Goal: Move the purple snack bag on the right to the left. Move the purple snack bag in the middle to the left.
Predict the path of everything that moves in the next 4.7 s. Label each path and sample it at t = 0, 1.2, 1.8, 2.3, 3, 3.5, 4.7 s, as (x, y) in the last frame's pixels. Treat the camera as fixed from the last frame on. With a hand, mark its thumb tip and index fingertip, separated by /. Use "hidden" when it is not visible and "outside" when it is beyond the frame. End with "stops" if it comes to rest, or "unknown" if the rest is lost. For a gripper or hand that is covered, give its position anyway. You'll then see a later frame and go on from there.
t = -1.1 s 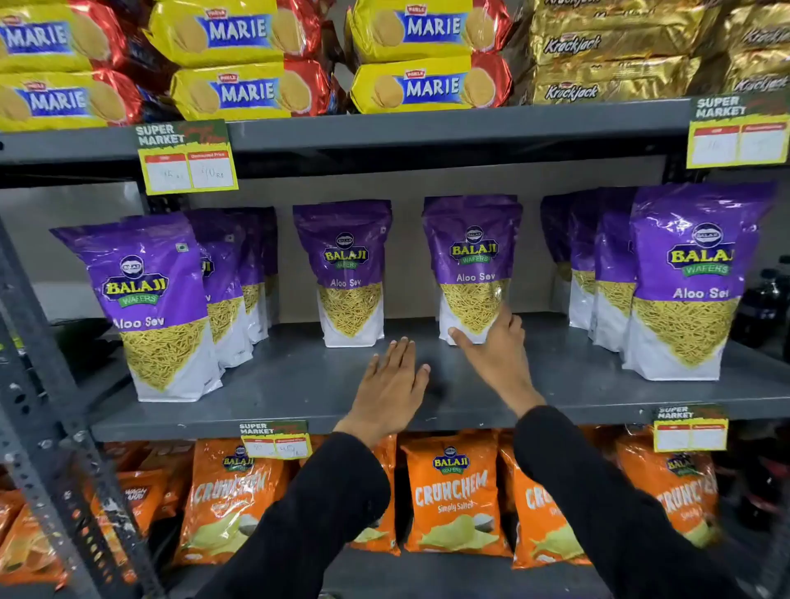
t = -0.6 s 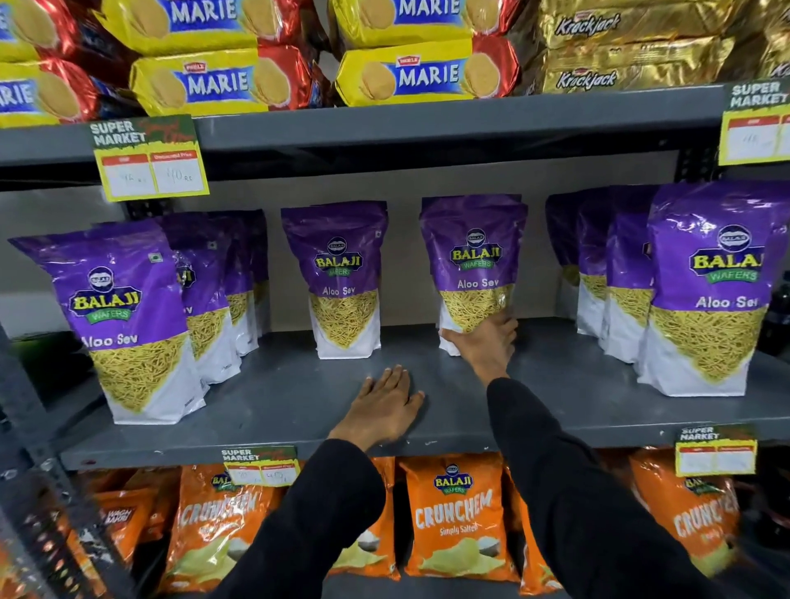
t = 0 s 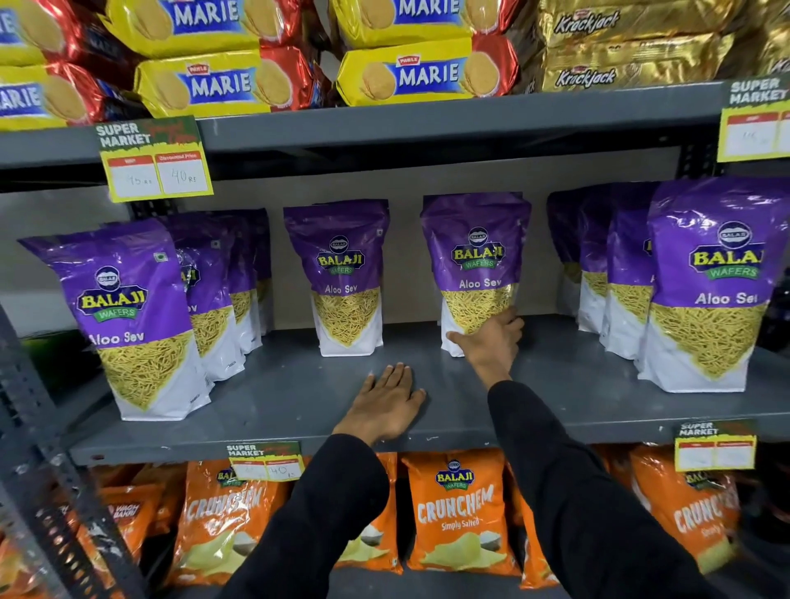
purple Balaji Aloo Sev bag: (478, 274) (503, 295) stops
purple Balaji Aloo Sev bag: (342, 278) (342, 278) (342, 278) (342, 278) (335, 279) (341, 278) (319, 313)
left hand: (420, 388)/(406, 364) (419, 389)/(406, 367) (419, 388)/(406, 365) (419, 392)/(410, 378) (275, 400)/(275, 377) stops
right hand: (446, 338)/(515, 314) (465, 373)/(552, 342) (461, 369)/(546, 337) (478, 380)/(532, 352) (308, 327)/(379, 310) (308, 330)/(380, 312) (279, 386)/(369, 346)

